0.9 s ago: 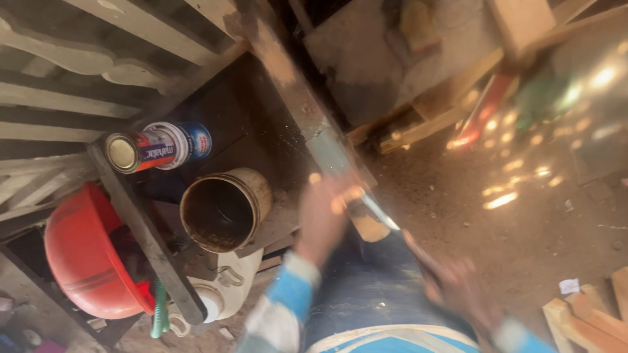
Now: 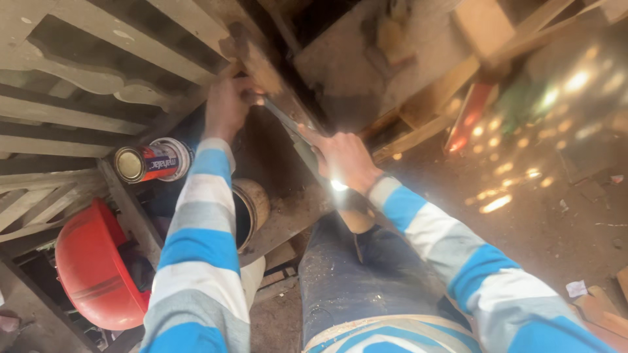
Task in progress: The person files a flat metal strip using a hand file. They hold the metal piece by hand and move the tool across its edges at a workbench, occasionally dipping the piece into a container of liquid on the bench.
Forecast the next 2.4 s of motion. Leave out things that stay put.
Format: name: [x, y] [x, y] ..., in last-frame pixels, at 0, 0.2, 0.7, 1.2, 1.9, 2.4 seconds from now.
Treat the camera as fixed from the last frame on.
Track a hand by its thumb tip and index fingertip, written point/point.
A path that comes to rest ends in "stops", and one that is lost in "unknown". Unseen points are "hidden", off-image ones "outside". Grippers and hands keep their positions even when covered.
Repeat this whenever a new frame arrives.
metal hand file: [292, 126] [367, 209] [295, 124] [325, 161] [317, 144] [379, 221]
left hand: [252, 104]/[267, 94] [330, 180]/[335, 172] [257, 97]/[263, 86] [273, 142]/[293, 128] [270, 123]/[288, 112] [347, 194]/[352, 189]
right hand: [331, 161]/[310, 130] [397, 250]/[380, 215] [326, 161]/[307, 126] [357, 202]/[337, 165] [354, 186]/[337, 153] [409, 266]/[390, 229]

